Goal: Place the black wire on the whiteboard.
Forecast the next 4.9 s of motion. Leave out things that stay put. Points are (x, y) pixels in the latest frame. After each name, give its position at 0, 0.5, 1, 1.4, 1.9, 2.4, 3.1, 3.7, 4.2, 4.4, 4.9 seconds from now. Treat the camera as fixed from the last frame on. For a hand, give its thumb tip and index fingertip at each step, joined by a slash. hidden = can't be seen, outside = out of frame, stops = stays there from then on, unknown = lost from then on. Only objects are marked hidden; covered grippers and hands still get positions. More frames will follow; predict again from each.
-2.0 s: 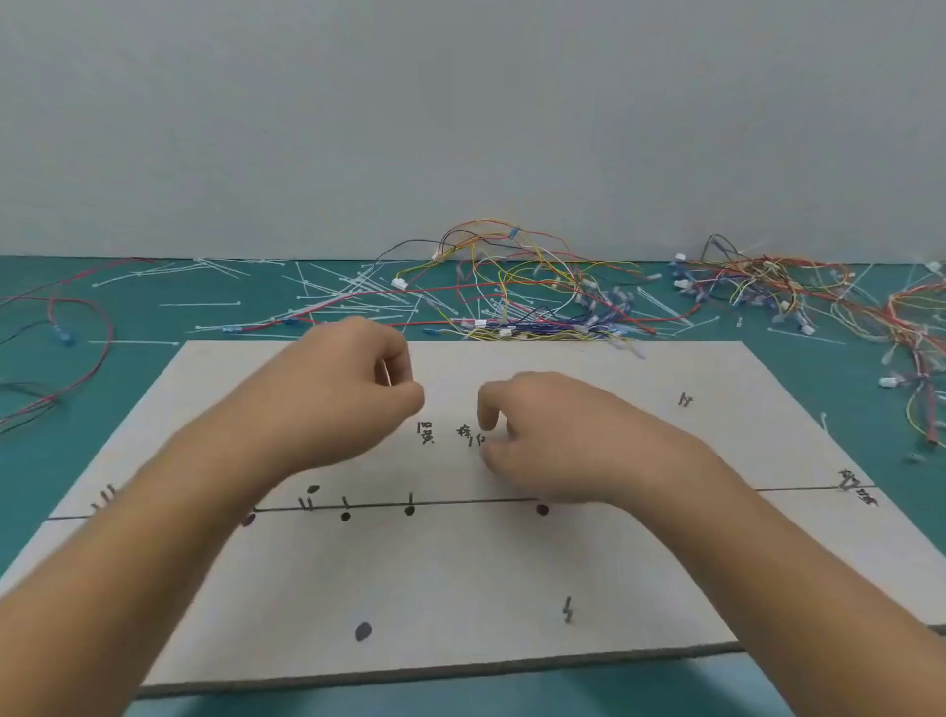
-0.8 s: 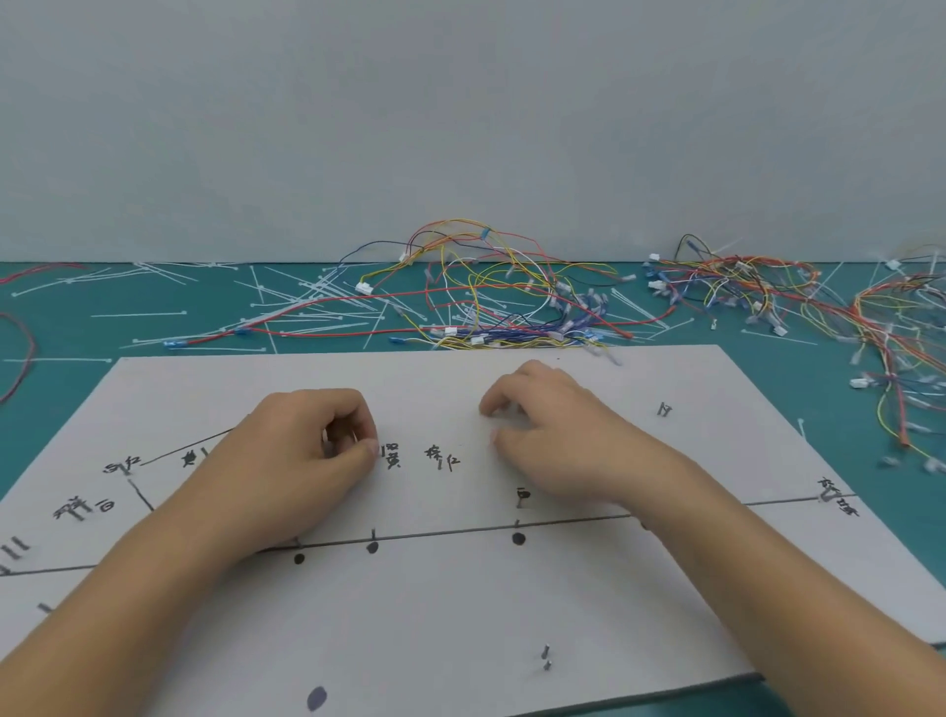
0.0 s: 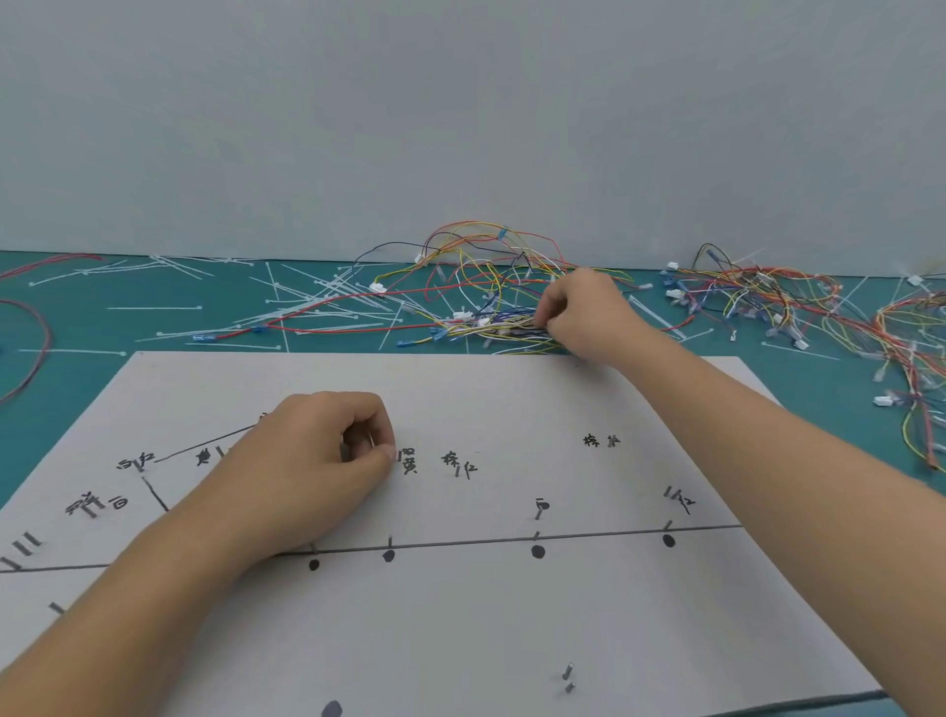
black wire with clear terminals: hidden hidden (506, 341) (531, 282) (527, 285) (309, 518) (70, 568) outside (196, 570) (204, 608) (397, 577)
left hand: (383, 445)/(393, 443) (383, 446)/(394, 446) (388, 445)/(393, 449) (375, 400)/(381, 403) (367, 345)/(392, 332) (316, 647)/(340, 634) (116, 644)/(85, 642) (68, 640)/(54, 644) (268, 637)/(229, 677) (245, 662)/(257, 678) (392, 630)/(405, 692)
right hand: (565, 324)/(534, 327) (507, 328)/(484, 339) (493, 331)/(476, 339) (556, 216)/(546, 207) (553, 198)/(555, 186) (430, 365)/(425, 357) (400, 533)/(400, 547) (402, 531)/(404, 548) (533, 547)/(535, 561) (535, 534)/(537, 554) (430, 428)/(426, 444)

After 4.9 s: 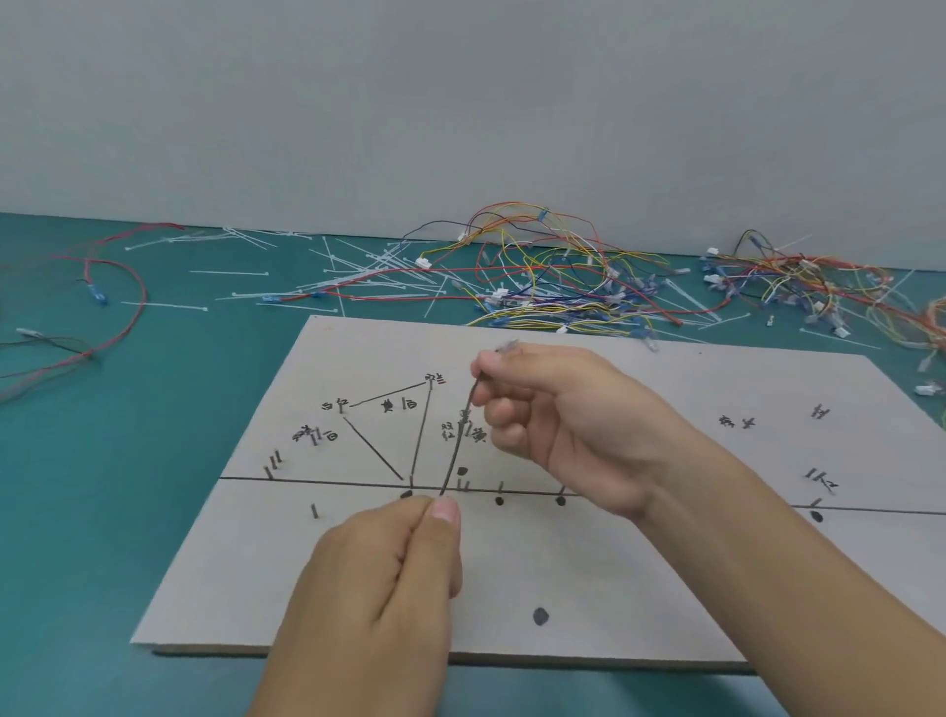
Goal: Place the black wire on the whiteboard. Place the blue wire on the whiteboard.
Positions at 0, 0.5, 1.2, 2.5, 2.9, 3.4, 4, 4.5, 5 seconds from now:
black wire with clear terminals: (449, 476) (444, 498) (456, 512) (459, 532) (473, 529) stops
left hand: (449, 504)/(452, 569) (453, 552)/(465, 525) (466, 576)/(472, 536) (491, 595)/(480, 571) (462, 425)/(467, 400) (378, 311)/(386, 314) (392, 346)/(408, 348) (403, 359)/(419, 360) (405, 367)/(424, 359)
right hand: (477, 370)/(473, 381) (457, 407)/(468, 388) (469, 403)/(465, 408) (492, 406)/(451, 400) (513, 406)/(463, 384) (592, 371)/(582, 362) (648, 299)/(625, 302) (638, 310)/(610, 315) (580, 315)/(563, 315)

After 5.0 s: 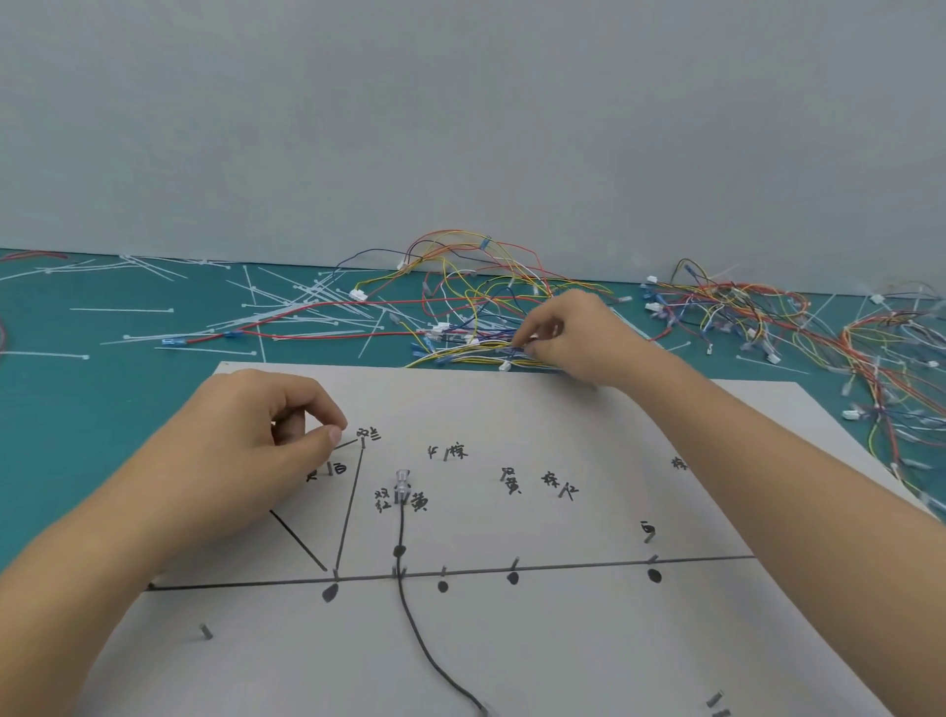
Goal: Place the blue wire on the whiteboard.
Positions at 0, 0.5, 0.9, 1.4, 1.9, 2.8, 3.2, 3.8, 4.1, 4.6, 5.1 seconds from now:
blue double wire with white connector: (506, 342) (494, 335) (557, 296) (573, 280) (577, 262) (569, 475) (408, 631) (374, 640) (406, 633) (387, 595) (366, 624)
left hand: (330, 427)/(351, 419) (330, 425)/(350, 419) (423, 407)/(443, 392) (540, 377)/(544, 319) (497, 353)/(496, 363) (526, 404)/(554, 469) (458, 536)/(484, 525) (406, 536)/(421, 544) (426, 531)/(416, 526) (393, 433)/(396, 446) (394, 480)/(395, 484)
right hand: (527, 351)/(510, 352) (508, 339)/(502, 341) (596, 205)/(600, 200) (639, 227)/(631, 223) (680, 196)/(703, 174) (585, 257)/(605, 273) (445, 362)/(474, 350) (410, 417)/(410, 373) (380, 413)/(374, 370) (412, 399)/(412, 371) (428, 435)/(421, 404)

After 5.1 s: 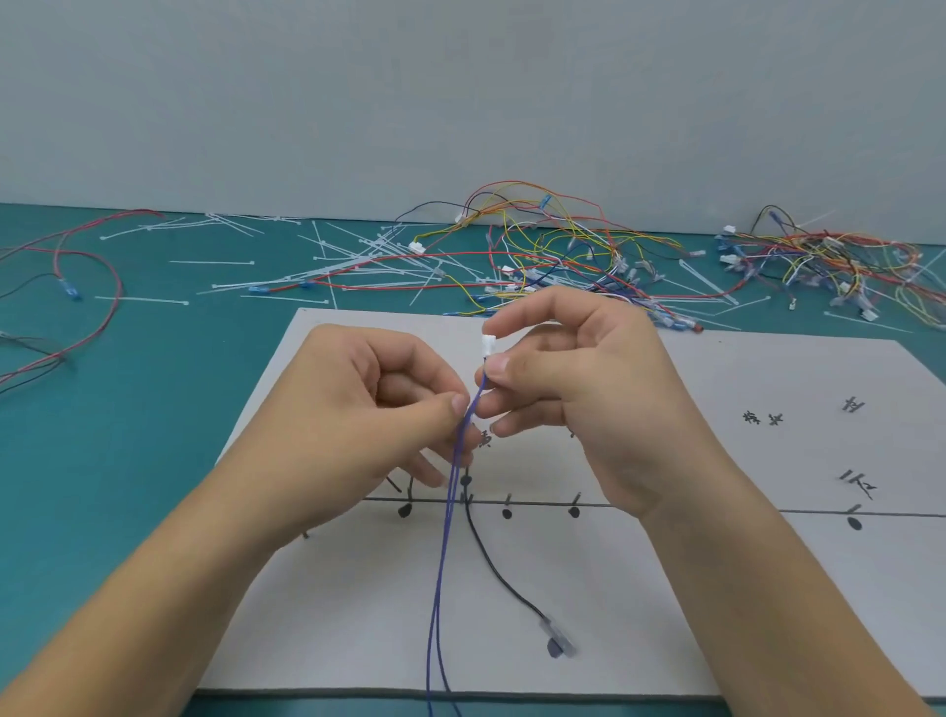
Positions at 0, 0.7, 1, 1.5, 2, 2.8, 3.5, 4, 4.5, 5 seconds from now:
blue double wire with white connector: (446, 525) (448, 536) (452, 537) (482, 540) (512, 523) (422, 515) (453, 546) (412, 538) (407, 500) (407, 498)
left hand: (464, 411)/(466, 413) (469, 427)/(482, 450) (476, 423)/(501, 448) (489, 429)/(499, 455) (539, 589)/(591, 620) (435, 561)/(463, 592) (463, 609)/(473, 705) (387, 603)/(421, 647) (223, 502)/(252, 472) (249, 485)/(269, 459)
right hand: (496, 372)/(490, 341) (497, 388)/(495, 361) (498, 385)/(490, 357) (516, 383)/(499, 358) (527, 360)/(489, 341) (448, 350)/(426, 354) (424, 419)/(408, 373) (413, 479)/(381, 372) (406, 477)/(380, 372) (409, 485)/(379, 383)

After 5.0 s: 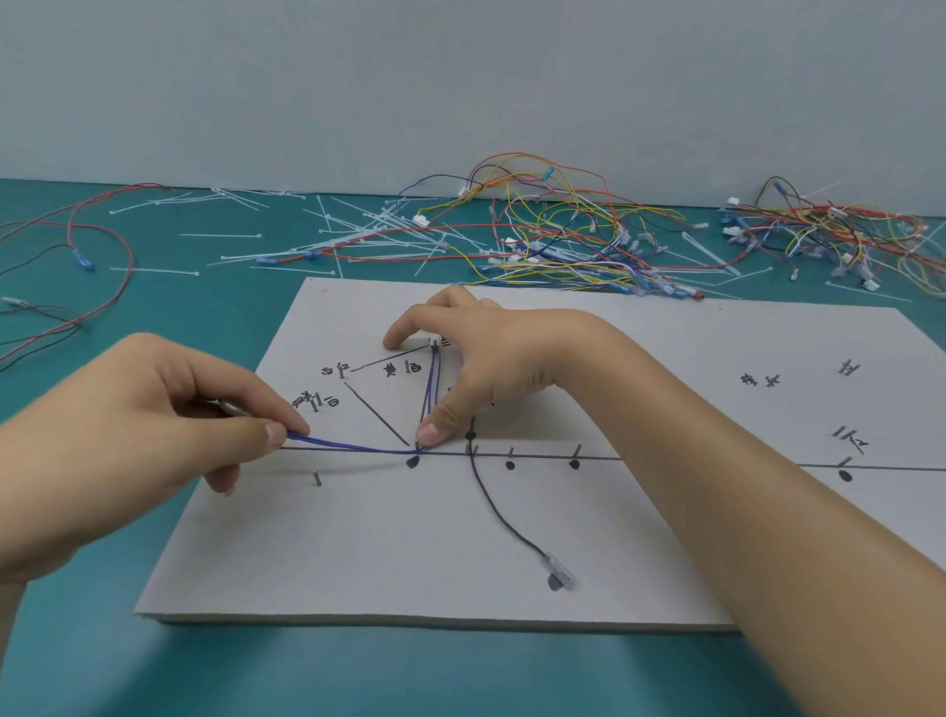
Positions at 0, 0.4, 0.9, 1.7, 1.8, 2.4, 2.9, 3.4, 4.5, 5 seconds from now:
left hand: (265, 432)/(283, 413) (287, 388)/(281, 377) (305, 417)/(306, 382) (299, 388)/(308, 392) (297, 387)/(309, 392) (313, 381)/(321, 387) (296, 400)/(309, 373) (299, 404)/(316, 389) (301, 397)/(317, 379) (287, 367)/(316, 341)
right hand: (416, 439)/(386, 345) (418, 443)/(388, 348) (415, 443)/(387, 348) (416, 442)/(386, 347) (416, 443)/(386, 348) (413, 443)/(386, 349) (413, 441)/(386, 348) (414, 442)/(385, 348) (413, 441)/(385, 348) (399, 394)/(388, 351)

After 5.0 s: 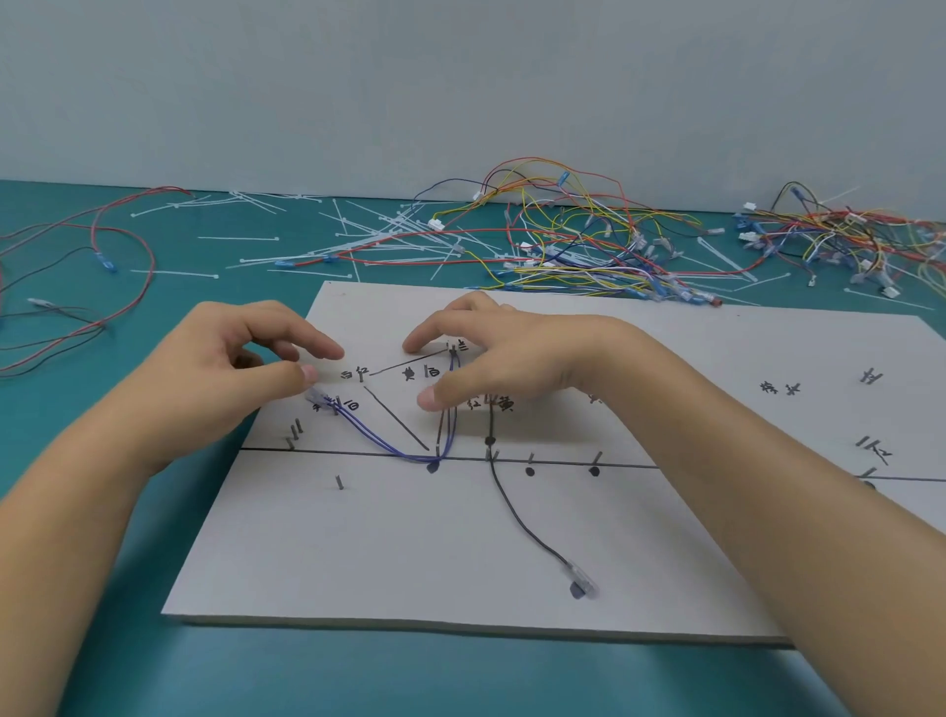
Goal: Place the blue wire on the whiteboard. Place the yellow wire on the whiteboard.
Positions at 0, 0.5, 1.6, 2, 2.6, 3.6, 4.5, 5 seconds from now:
yellow and white wire: hidden hidden (539, 272) (533, 272) (532, 231) (564, 202) (559, 229) (378, 127)
left hand: (310, 371)/(337, 345) (314, 366)/(336, 343) (304, 357)/(326, 342) (301, 359)/(323, 349) (303, 360)/(321, 342) (301, 359)/(315, 341) (531, 227)/(525, 240) (315, 87)/(345, 98)
right hand: (419, 398)/(407, 355) (544, 357)/(531, 330) (624, 281)/(597, 274) (540, 267)/(516, 277) (552, 230)/(553, 232) (604, 158)/(587, 175) (624, 184)/(597, 226) (673, 221)/(667, 222)

